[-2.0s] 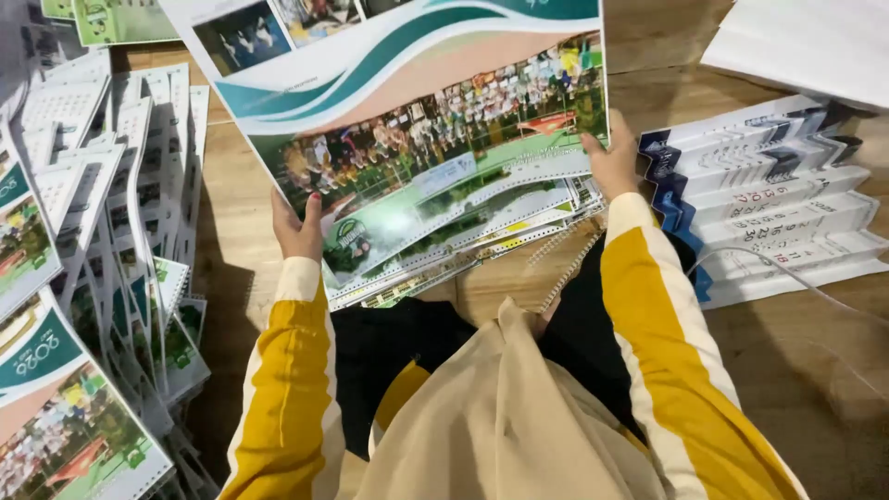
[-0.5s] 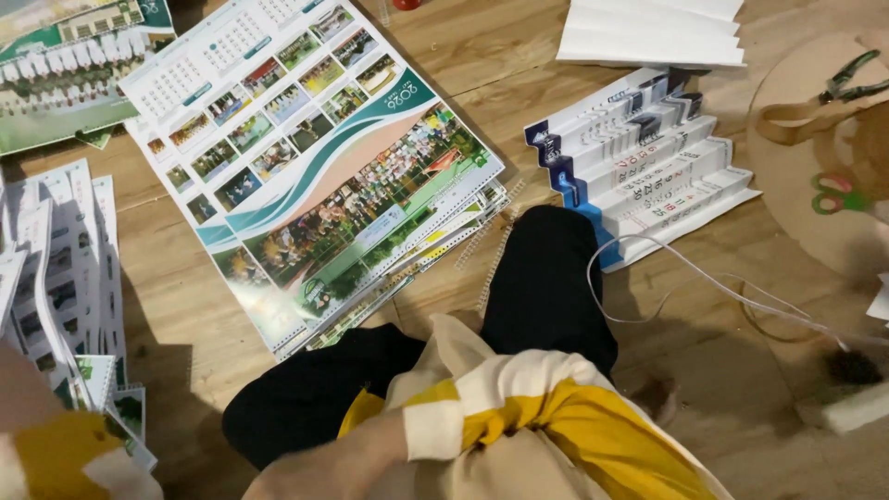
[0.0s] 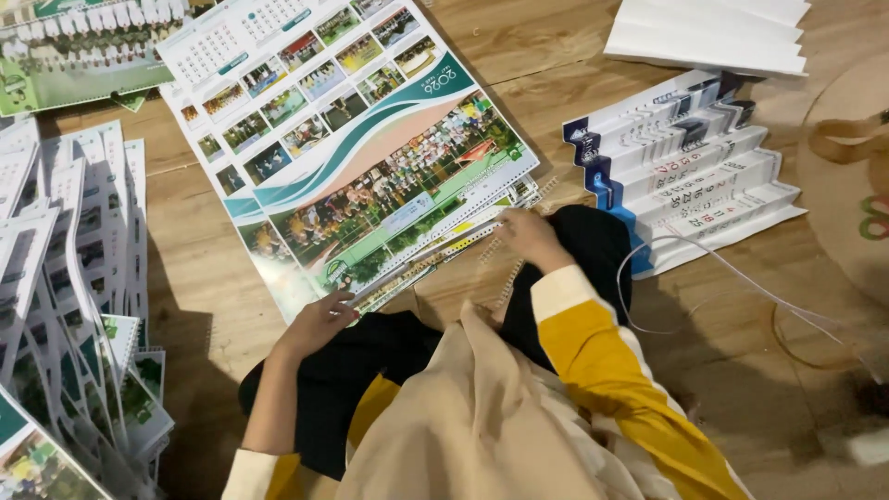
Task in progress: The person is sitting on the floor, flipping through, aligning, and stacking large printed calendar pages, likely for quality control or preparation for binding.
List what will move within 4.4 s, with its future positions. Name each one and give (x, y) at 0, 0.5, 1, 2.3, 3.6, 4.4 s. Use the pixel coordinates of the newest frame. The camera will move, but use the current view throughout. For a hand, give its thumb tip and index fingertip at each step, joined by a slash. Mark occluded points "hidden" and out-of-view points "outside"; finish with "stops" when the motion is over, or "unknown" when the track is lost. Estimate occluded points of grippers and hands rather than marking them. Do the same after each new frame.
left hand: (355, 317)/(355, 297) (336, 312)/(324, 293) (339, 312)/(327, 293) (336, 312)/(324, 294) (337, 316)/(326, 294) (403, 285)/(413, 287)
right hand: (494, 230)/(496, 222) (543, 172)/(547, 164) (536, 170)/(540, 162) (661, 167)/(615, 147) (496, 182)/(495, 176) (505, 212)/(520, 206)

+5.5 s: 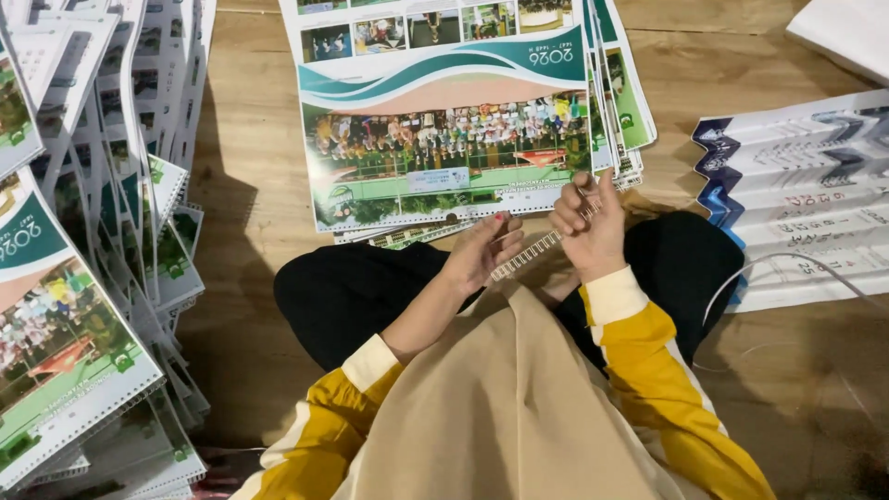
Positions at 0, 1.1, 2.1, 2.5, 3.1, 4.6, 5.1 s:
white wire binding coil: (542, 243) (546, 216) (514, 218) (526, 223) (527, 213) stops
left hand: (500, 217)/(511, 215) (515, 234)/(513, 218) (492, 212)/(488, 221) (496, 219)/(497, 231) (489, 206)/(486, 223) (488, 211)/(484, 223) (487, 208)/(467, 219)
right hand: (614, 169)/(581, 180) (628, 177)/(581, 168) (511, 218)/(516, 241) (544, 213)/(538, 215) (567, 202)/(554, 213) (570, 206)/(571, 210) (564, 204)/(566, 209)

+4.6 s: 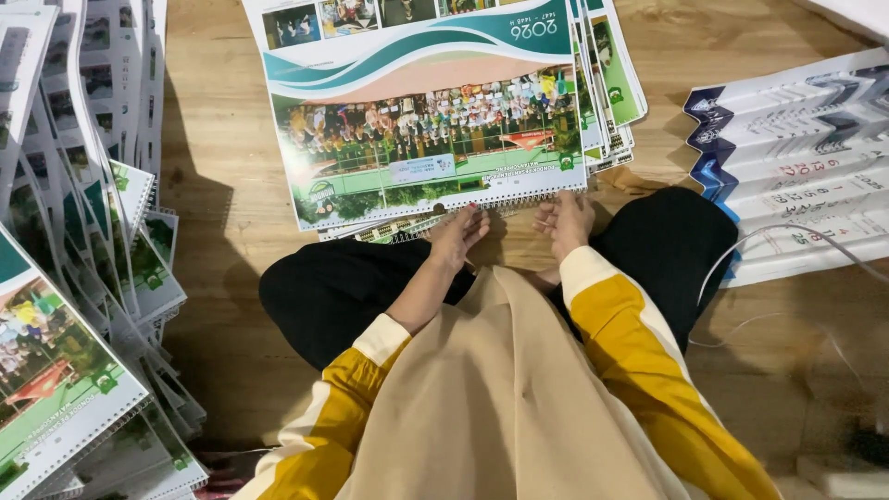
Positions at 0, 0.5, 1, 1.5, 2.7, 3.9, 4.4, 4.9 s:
2026 photo wall calendar: (417, 39) (418, 41) (429, 19) (434, 24) (428, 35) (442, 2) (444, 34) (444, 34)
left hand: (475, 205)/(472, 216) (474, 201)/(454, 211) (473, 208)/(447, 213) (474, 203)/(437, 211) (469, 199)/(455, 211) (399, 226)/(406, 228) outside/(541, 461) unknown
right hand: (560, 194)/(561, 198) (554, 192)/(556, 196) (559, 192)/(562, 195) (570, 192)/(570, 188) (574, 178)/(572, 191) (515, 202)/(513, 206) (447, 293)/(454, 285) (448, 278)/(457, 279)

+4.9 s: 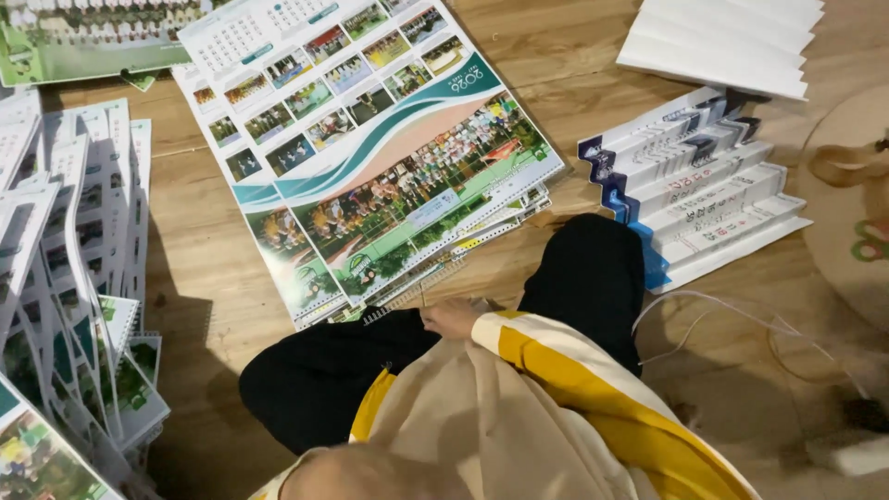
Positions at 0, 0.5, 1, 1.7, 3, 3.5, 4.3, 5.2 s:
2026 photo wall calendar: (368, 114) (368, 114) (368, 114) (368, 114) (368, 114) (368, 114) (368, 114) (352, 106)
white wire binding coil: (414, 287) (414, 287) (414, 287) (459, 270) (553, 166) (566, 172) (461, 212) (402, 285)
right hand: (425, 329)/(435, 328) (487, 245)/(490, 250) (431, 299)/(420, 290) (475, 266)/(468, 265) (581, 161)/(562, 151) (607, 156)/(597, 141) (505, 206)/(510, 200) (427, 270)/(426, 278)

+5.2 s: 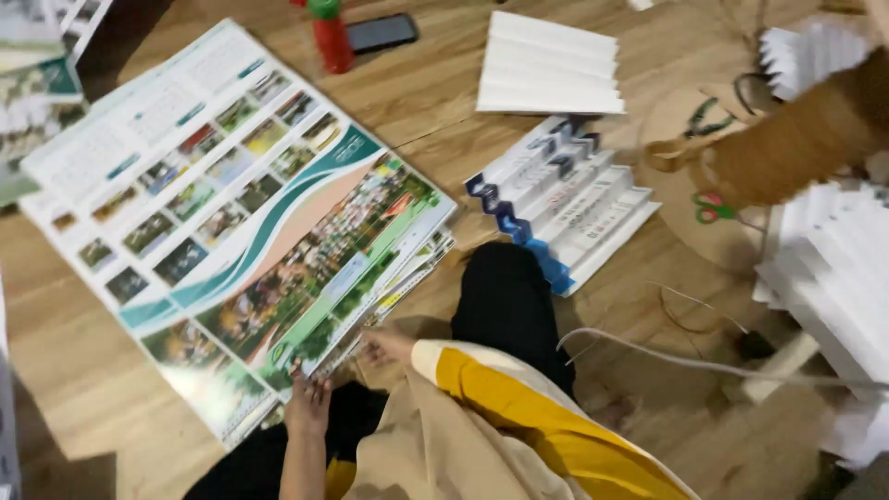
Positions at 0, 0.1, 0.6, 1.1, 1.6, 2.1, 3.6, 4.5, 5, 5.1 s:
2026 photo wall calendar: (243, 192) (248, 184) (264, 198) (280, 198) (280, 206) (280, 206) (271, 199) (294, 199) stops
white wire binding coil: (338, 354) (342, 354) (341, 345) (349, 338) (344, 341) (341, 343) (334, 340) (353, 336) stops
left hand: (297, 370)/(310, 374) (299, 373)/(307, 378) (312, 367)/(313, 369) (309, 368)/(317, 369) (310, 366)/(316, 370) (308, 365)/(317, 372) (302, 366)/(306, 369) (325, 363)/(327, 364) (318, 366)/(316, 373) (320, 366)/(319, 373)
right hand: (360, 332)/(361, 339) (362, 334)/(364, 341) (363, 316)/(369, 325) (365, 313)/(369, 320) (360, 314)/(368, 319) (355, 312)/(366, 315) (348, 320)/(360, 321) (355, 327)/(364, 331) (371, 305)/(379, 308) (371, 303)/(381, 306)

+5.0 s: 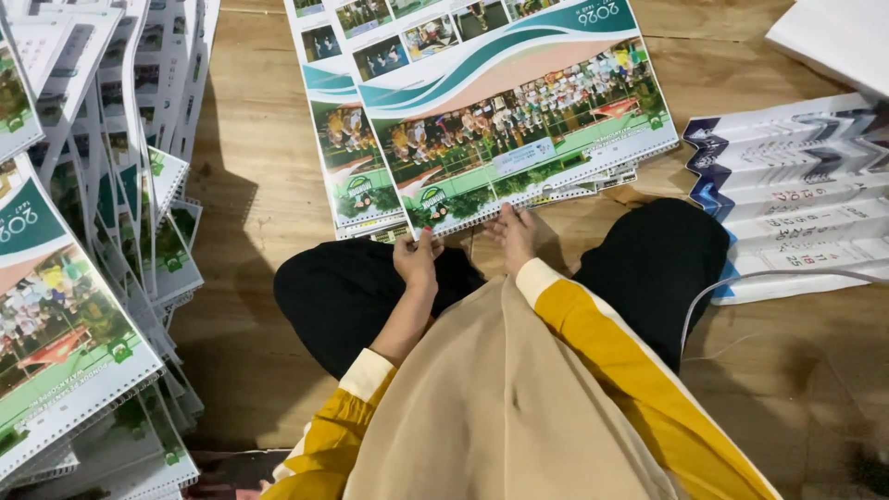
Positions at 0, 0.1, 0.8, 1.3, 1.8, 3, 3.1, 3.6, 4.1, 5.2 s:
2026 photo wall calendar: (496, 49) (497, 50) (506, 54) (502, 57) (507, 59) (486, 42) (487, 41) (480, 48) (447, 63) hidden
left hand: (428, 231)/(423, 236) (429, 232)/(424, 237) (433, 236)/(427, 238) (430, 234)/(426, 237) (432, 231)/(428, 240) (431, 232)/(427, 238) (431, 237)/(425, 239) (446, 229)/(444, 235) (430, 224)/(422, 233) unknown
right hand: (505, 204)/(508, 212) (506, 203)/(512, 211) (525, 197)/(533, 204) (532, 195)/(543, 192) (536, 185)/(544, 191) (520, 201)/(527, 209) (525, 201)/(530, 209) (520, 208)/(528, 211) (545, 219)/(565, 248) (580, 202)/(589, 198)

